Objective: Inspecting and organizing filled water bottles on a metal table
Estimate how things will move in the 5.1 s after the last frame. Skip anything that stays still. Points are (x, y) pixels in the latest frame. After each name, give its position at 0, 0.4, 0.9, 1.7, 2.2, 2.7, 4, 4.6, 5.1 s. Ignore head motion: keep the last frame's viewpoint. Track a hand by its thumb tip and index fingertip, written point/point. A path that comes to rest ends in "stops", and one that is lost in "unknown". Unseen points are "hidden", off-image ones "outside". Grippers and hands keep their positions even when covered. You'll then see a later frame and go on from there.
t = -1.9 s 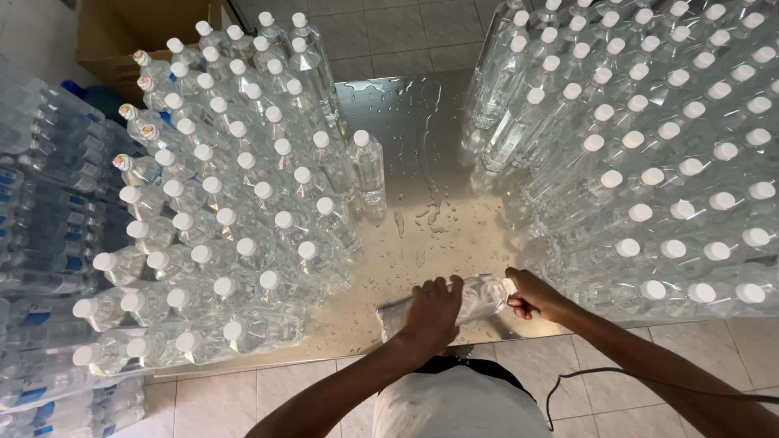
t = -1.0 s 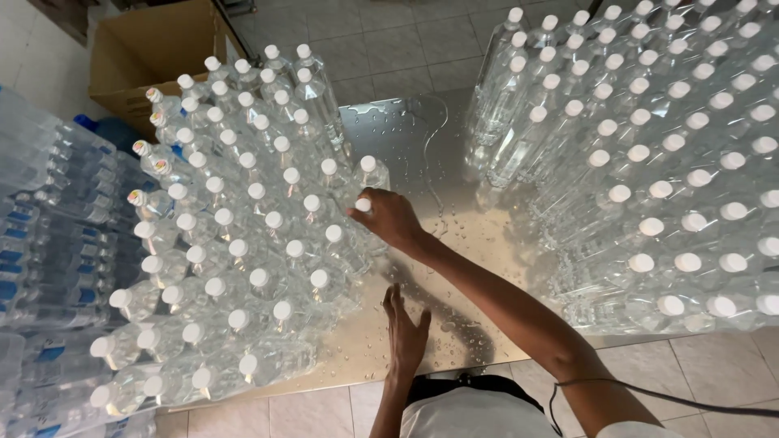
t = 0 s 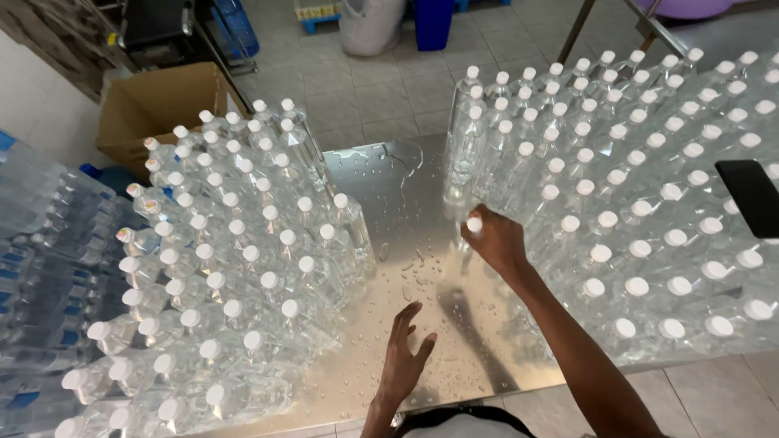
clear water bottle with white cap: (464, 249) (428, 359) (418, 350) (425, 350) (413, 378) (427, 396) (385, 266) (369, 254) (369, 254)
clear water bottle with white cap: hidden hidden hidden hidden hidden hidden hidden (545, 256) (468, 306)
left hand: (433, 334)/(422, 305) (389, 337)/(458, 330) (414, 327)/(430, 323) (425, 330)/(439, 321) (401, 372)/(449, 366) (427, 402)/(466, 381) (388, 348)/(362, 316) (414, 380)/(405, 349) (434, 366)/(424, 322)
right hand: (463, 224)/(471, 215) (434, 278)/(434, 276) (468, 314)/(462, 314) (454, 291)/(447, 278) (459, 305)/(441, 299) (480, 310)/(488, 316) (365, 240)/(377, 238) (551, 215)/(577, 216) (474, 282)/(487, 276)

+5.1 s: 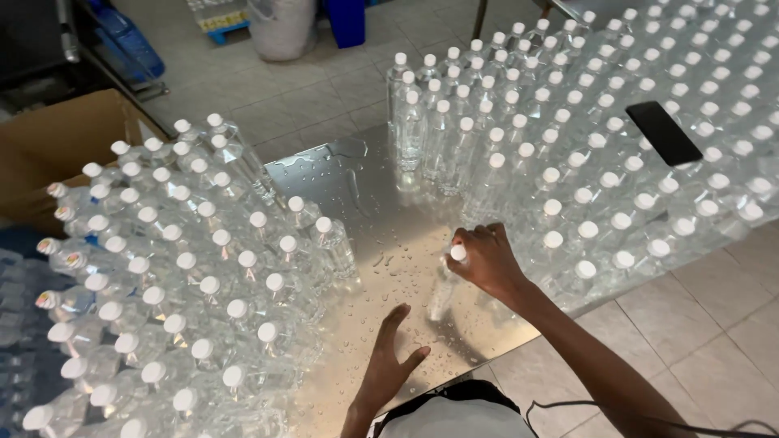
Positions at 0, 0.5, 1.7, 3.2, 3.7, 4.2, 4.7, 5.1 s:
clear water bottle with white cap: (446, 282) (390, 363) (410, 411) (326, 291) stops
clear water bottle with white cap: hidden hidden hidden (537, 278) (492, 307) (412, 339) (413, 351) (412, 343)
left hand: (429, 346)/(409, 307) (394, 359)/(404, 341) (417, 414)/(426, 373) (368, 323)/(355, 316) (502, 340)/(473, 295) (421, 320)/(429, 324) (421, 335)/(425, 339) (421, 346)/(413, 336)
right hand: (447, 258)/(458, 249) (412, 286)/(399, 275) (465, 346)/(470, 349) (539, 247)/(553, 242) (494, 291)/(506, 282) (426, 264)/(425, 249) (456, 307)/(446, 298) (443, 277)/(424, 257)

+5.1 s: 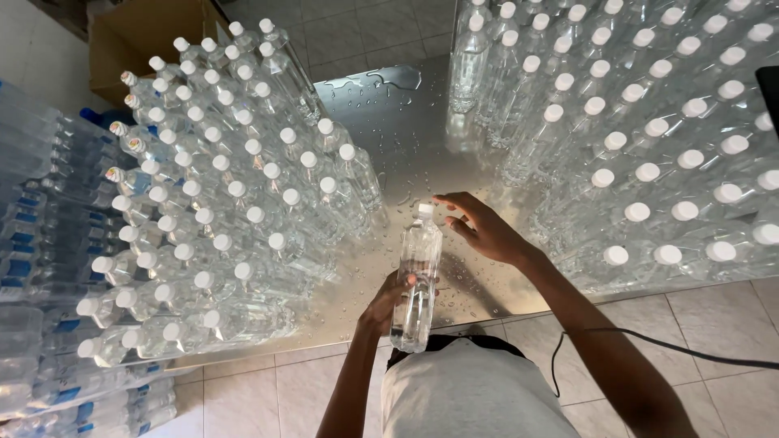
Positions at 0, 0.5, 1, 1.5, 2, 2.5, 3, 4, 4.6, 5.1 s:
clear water bottle with white cap: (416, 281) (411, 303) (398, 338) (390, 362) (399, 305) (351, 271) (333, 246) stops
clear water bottle with white cap: hidden hidden hidden hidden hidden hidden hidden (531, 311) (451, 307) (430, 300)
left hand: (416, 284)/(415, 275) (404, 303)/(434, 285) (392, 346)/(420, 316) (380, 361)/(427, 348) (413, 327)/(404, 278) (384, 275)/(334, 253) (345, 267)/(344, 268) (517, 352)/(522, 281) (449, 287)/(461, 282) (435, 287)/(443, 280)
right hand: (449, 222)/(435, 198) (463, 266)/(466, 270) (450, 335)/(445, 296) (435, 370)/(427, 327) (449, 274)/(465, 290) (336, 259)/(344, 252) (402, 248)/(398, 243) (556, 292)/(551, 270) (496, 271)/(485, 267) (469, 265)/(459, 257)

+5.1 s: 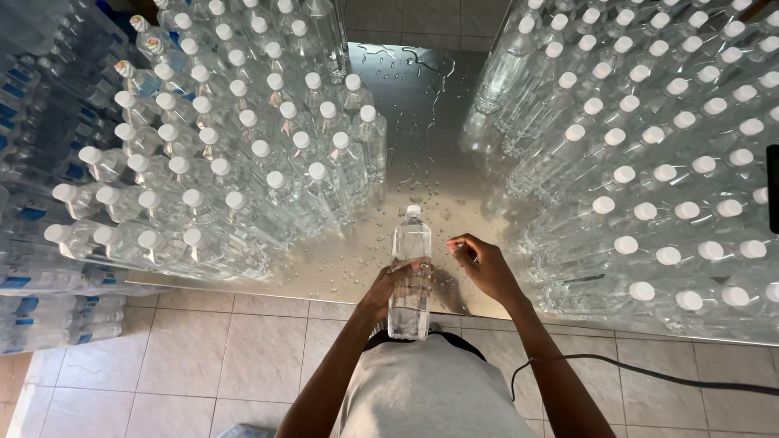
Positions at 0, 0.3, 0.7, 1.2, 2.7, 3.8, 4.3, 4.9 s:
clear water bottle with white cap: (410, 275) (399, 273) (381, 290) (393, 319) (264, 254) stops
clear water bottle with white cap: hidden hidden hidden hidden (575, 234) (423, 310) (405, 308) (395, 348)
left hand: (418, 265)/(426, 263) (412, 269)/(422, 262) (404, 309)/(416, 275) (382, 324)/(435, 329) (294, 262)/(243, 278) (415, 329)/(427, 293) (396, 322)/(423, 293) (384, 354)/(435, 359)
right hand: (457, 253)/(449, 244) (447, 239)/(440, 220) (445, 246)/(430, 226) (464, 301)/(475, 279) (589, 201)/(615, 206) (481, 277)/(494, 282) (485, 295)/(465, 275) (472, 362)/(470, 315)

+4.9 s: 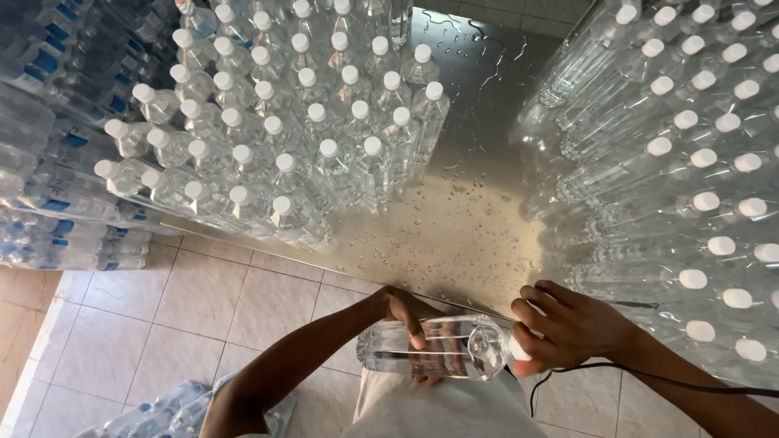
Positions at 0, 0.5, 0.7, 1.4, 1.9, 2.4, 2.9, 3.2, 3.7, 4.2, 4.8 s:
clear water bottle with white cap: (436, 347) (434, 288) (426, 270) (342, 213) stops
clear water bottle with white cap: hidden hidden hidden hidden (607, 178) (511, 268) (465, 275) (468, 273) (472, 278) (467, 306) (444, 346)
left hand: (419, 347)/(467, 360) (435, 303)/(456, 265) (431, 291)/(443, 245) (349, 236)/(352, 232) (436, 255)/(438, 244) (507, 314)/(504, 243) (479, 271)/(474, 269) (481, 269)/(474, 264) (487, 284)/(481, 264) (459, 330)/(479, 297) (411, 373)/(466, 369)
right hand: (518, 377)/(522, 328) (493, 275)/(513, 301) (490, 246)/(487, 253) (413, 207)/(412, 186) (625, 150)/(641, 151) (543, 235)/(548, 224) (552, 257)/(551, 250) (541, 269)/(536, 259) (531, 244)/(530, 218) (527, 258)/(538, 274) (520, 368)/(519, 321)

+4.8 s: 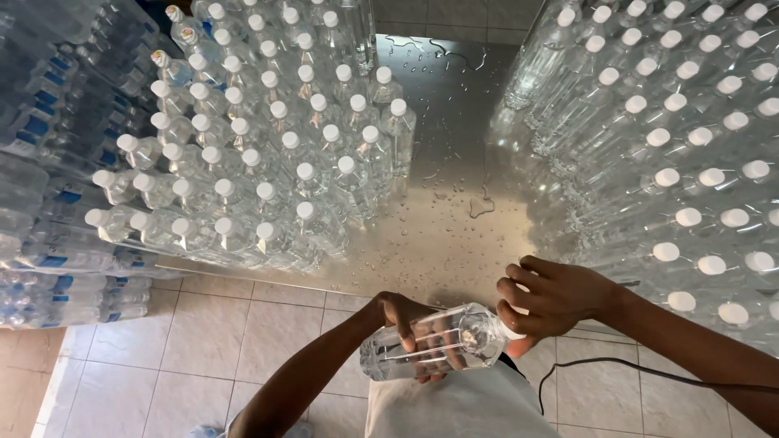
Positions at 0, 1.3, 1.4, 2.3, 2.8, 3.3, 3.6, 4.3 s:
clear water bottle with white cap: (435, 342) (366, 225) stops
clear water bottle with white cap: hidden hidden hidden (547, 207) (467, 288) (462, 281) (460, 277) (458, 273)
left hand: (407, 375)/(462, 364) (377, 249)/(368, 242) (382, 254)/(371, 243) (470, 273)/(467, 249) (446, 296)/(473, 261) (477, 265)/(482, 279) (475, 266)/(473, 273) (473, 259)/(472, 263)
right hand: (511, 354)/(503, 308) (363, 215)/(364, 189) (436, 184)/(433, 166) (565, 175)/(587, 164) (492, 220)/(494, 220) (529, 248)/(524, 244) (524, 270)/(516, 262) (516, 267)/(506, 261)

